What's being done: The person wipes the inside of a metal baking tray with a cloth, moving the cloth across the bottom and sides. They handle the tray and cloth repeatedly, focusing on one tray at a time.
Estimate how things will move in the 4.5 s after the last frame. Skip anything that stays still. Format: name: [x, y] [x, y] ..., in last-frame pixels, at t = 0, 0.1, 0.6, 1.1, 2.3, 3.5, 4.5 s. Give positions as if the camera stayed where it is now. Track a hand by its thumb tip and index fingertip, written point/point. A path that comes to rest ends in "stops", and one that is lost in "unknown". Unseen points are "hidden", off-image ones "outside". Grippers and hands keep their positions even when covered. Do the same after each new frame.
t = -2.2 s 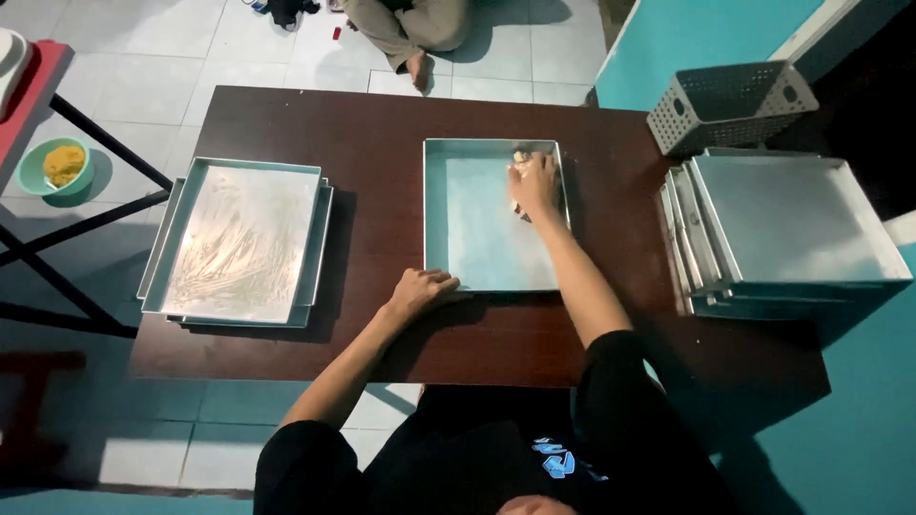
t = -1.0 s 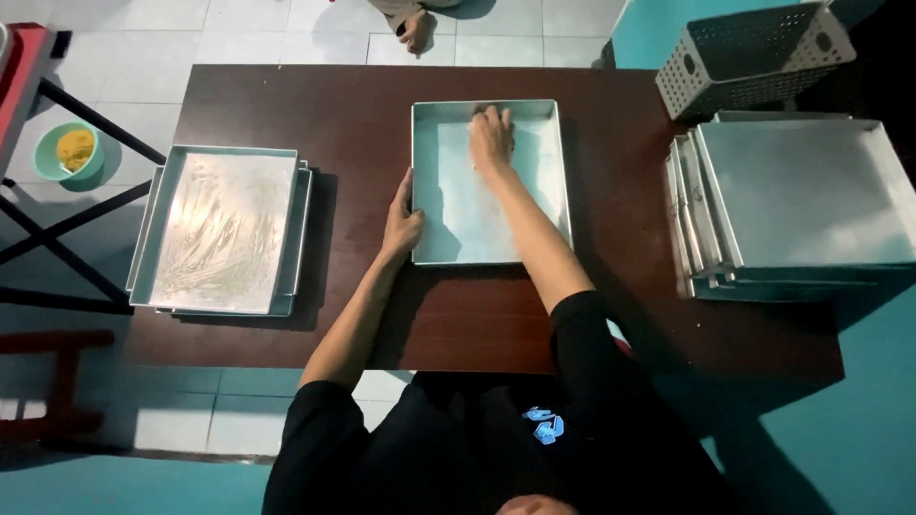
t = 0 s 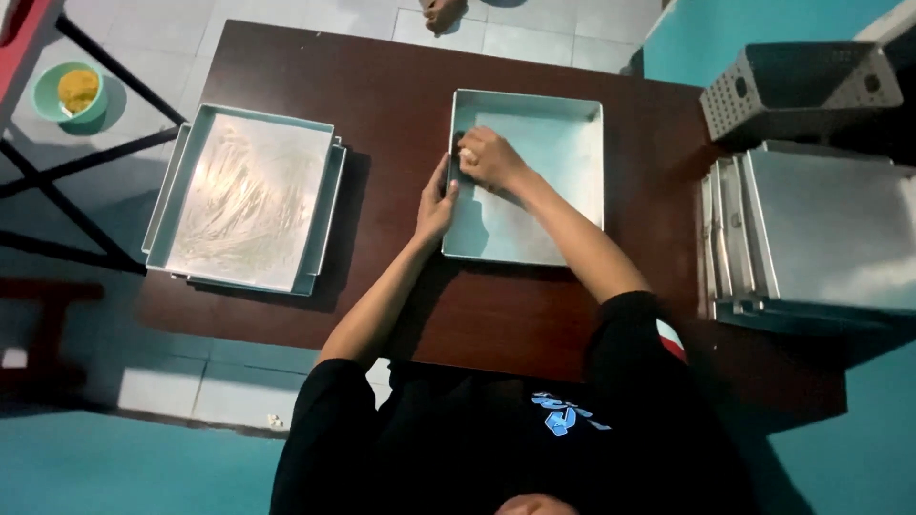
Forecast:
red and cream cloth: [468, 152] [468, 166] [472, 225] [521, 246] [462, 229] [494, 109] [606, 150]
right hand: [457, 158]/[456, 146] [456, 175]/[456, 158] [463, 232]/[470, 235] [520, 252]/[509, 255] [448, 236]/[459, 234] [481, 98]/[484, 99] [591, 178]/[593, 166]

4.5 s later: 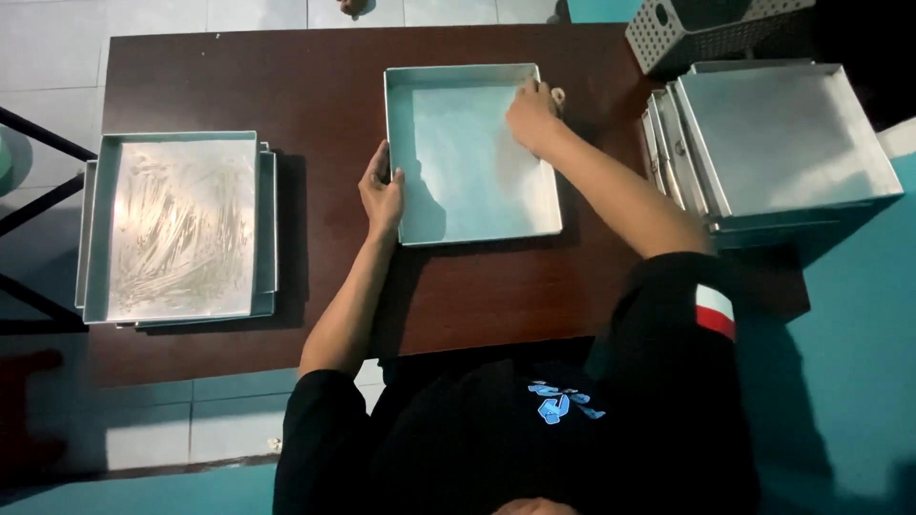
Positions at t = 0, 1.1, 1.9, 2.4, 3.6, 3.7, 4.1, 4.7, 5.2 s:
red and cream cloth: [544, 103] [478, 225] [463, 193] [451, 177] [488, 187] stops
right hand: [534, 135]/[534, 122] [468, 233]/[469, 230] [484, 145]/[481, 130] [458, 210]/[436, 187] [557, 77]/[495, 98] [589, 67]/[507, 77] [523, 94]/[522, 123] [513, 105]/[505, 119] [523, 104]/[508, 143]

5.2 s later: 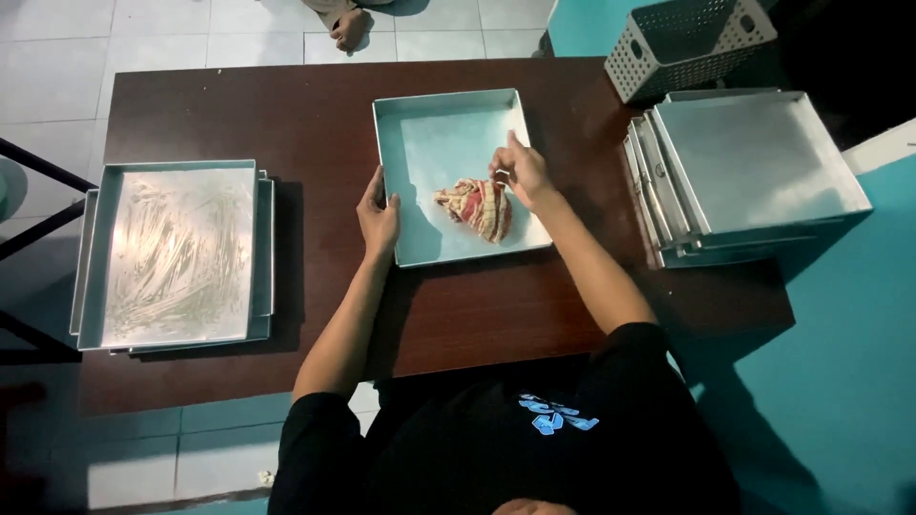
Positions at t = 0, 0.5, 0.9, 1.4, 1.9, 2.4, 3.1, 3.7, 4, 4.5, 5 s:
red and cream cloth: [478, 207] [478, 207] [464, 215] [410, 199] [437, 135] [478, 167] [469, 173] [472, 174] [476, 179] [497, 181] [501, 221]
right hand: [510, 129]/[497, 165] [514, 162]/[509, 164] [454, 241]/[440, 194] [412, 212]/[401, 193] [425, 140]/[427, 118] [450, 142]/[459, 121] [453, 156]/[465, 163] [465, 156]/[472, 163] [459, 163]/[462, 165] [472, 159]/[486, 158] [489, 233]/[489, 217]

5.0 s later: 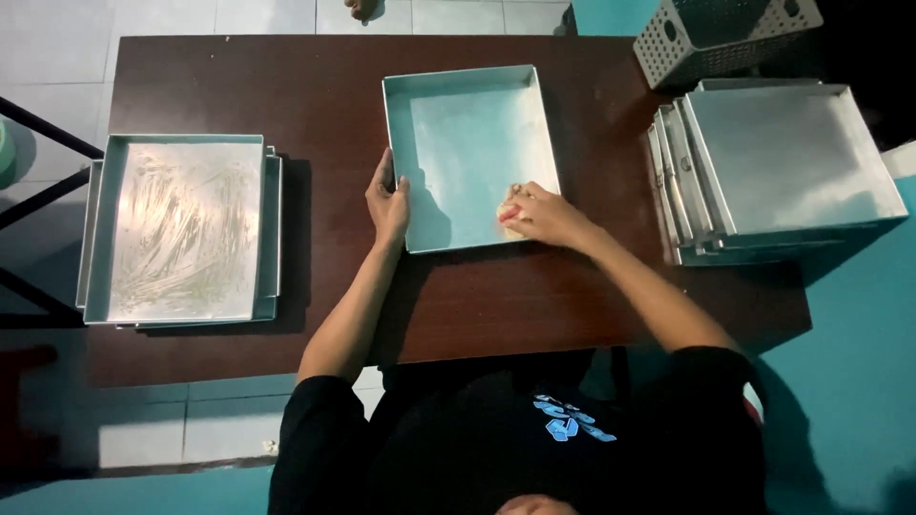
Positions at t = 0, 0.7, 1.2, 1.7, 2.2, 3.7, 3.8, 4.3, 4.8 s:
red and cream cloth: [517, 212] [437, 233] [527, 210] [510, 142] [484, 93] [413, 100] [411, 98] [403, 93] [488, 90]
left hand: [404, 182]/[387, 148] [407, 185]/[390, 148] [406, 190]/[389, 148] [396, 198]/[385, 144] stops
right hand: [504, 223]/[505, 206] [426, 251]/[429, 234] [523, 223]/[538, 193] [503, 129]/[510, 129] [468, 86]/[482, 62] [419, 104]/[420, 93] [421, 93]/[415, 76] [399, 90]/[395, 82] [492, 93]/[497, 65]

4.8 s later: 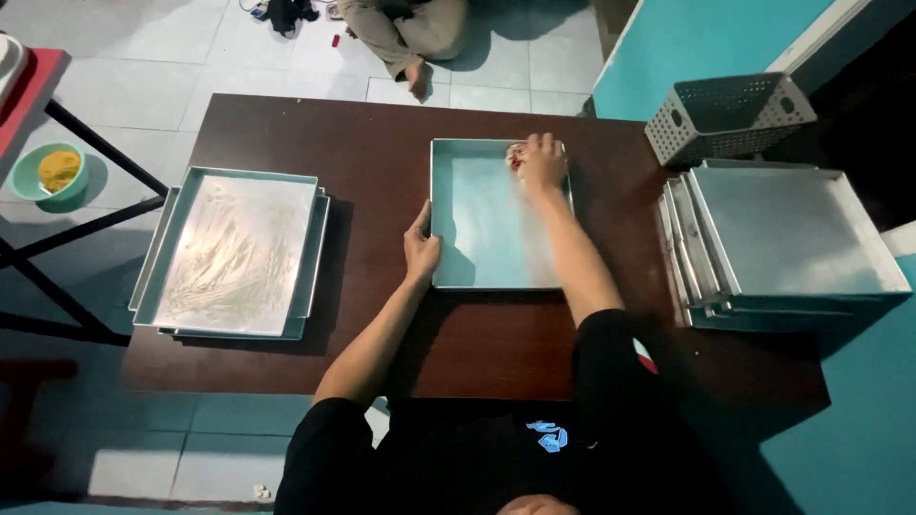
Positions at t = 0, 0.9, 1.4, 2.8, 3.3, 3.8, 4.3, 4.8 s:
square metal baking tray: [499, 213] [512, 217] [517, 222] [526, 226] [520, 229] stops
red and cream cloth: [524, 156] [458, 163] [465, 260] [461, 289] [558, 285] [502, 288] [470, 284] [539, 274]
left hand: [436, 240]/[428, 199] [446, 249]/[442, 198] [449, 230]/[442, 203] [456, 234]/[444, 206] stops
right hand: [528, 159]/[534, 136] [451, 174]/[448, 168] [468, 267]/[464, 266] [450, 292]/[466, 306] [548, 298]/[553, 286] [498, 295]/[494, 280] [477, 293]/[467, 275] [544, 282]/[546, 269]

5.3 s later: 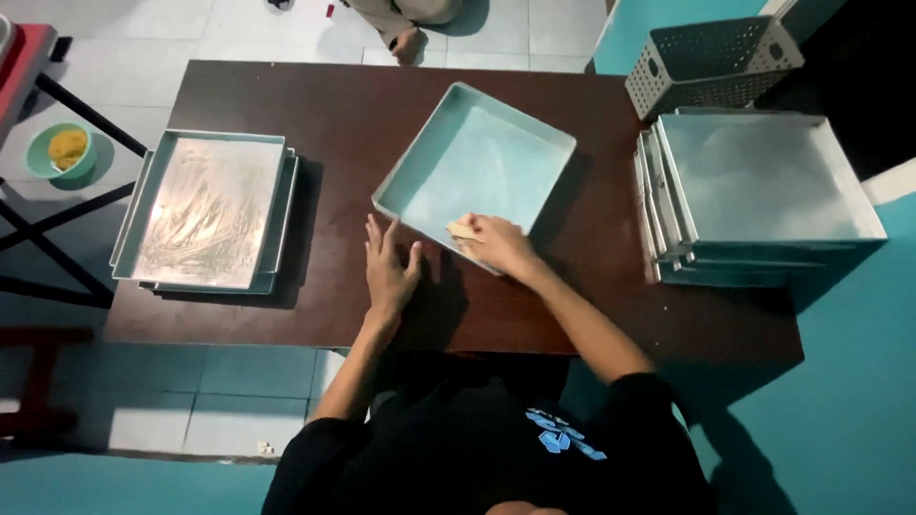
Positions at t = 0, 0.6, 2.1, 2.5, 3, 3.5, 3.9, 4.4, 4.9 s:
square metal baking tray: [475, 177] [479, 188] [479, 193] [480, 195] [482, 194] [476, 197] [476, 197] [477, 200] [470, 196]
red and cream cloth: [467, 230] [443, 135] [483, 241] [478, 244] [411, 241] [498, 239] [495, 242] [469, 248] [428, 201]
left hand: [418, 244]/[397, 217] [425, 268]/[411, 254] [418, 269]/[405, 261] [421, 267]/[405, 261] [421, 272]/[408, 259] [421, 272]/[402, 263] [449, 279]/[446, 265] [451, 267]/[446, 271] [450, 267]/[445, 268]
right hand: [459, 244]/[468, 231] [445, 134]/[447, 119] [490, 248]/[489, 246] [468, 264]/[478, 251] [408, 252]/[405, 237] [499, 254]/[507, 224] [492, 257]/[499, 227] [464, 266]/[465, 246] [428, 202]/[424, 193]

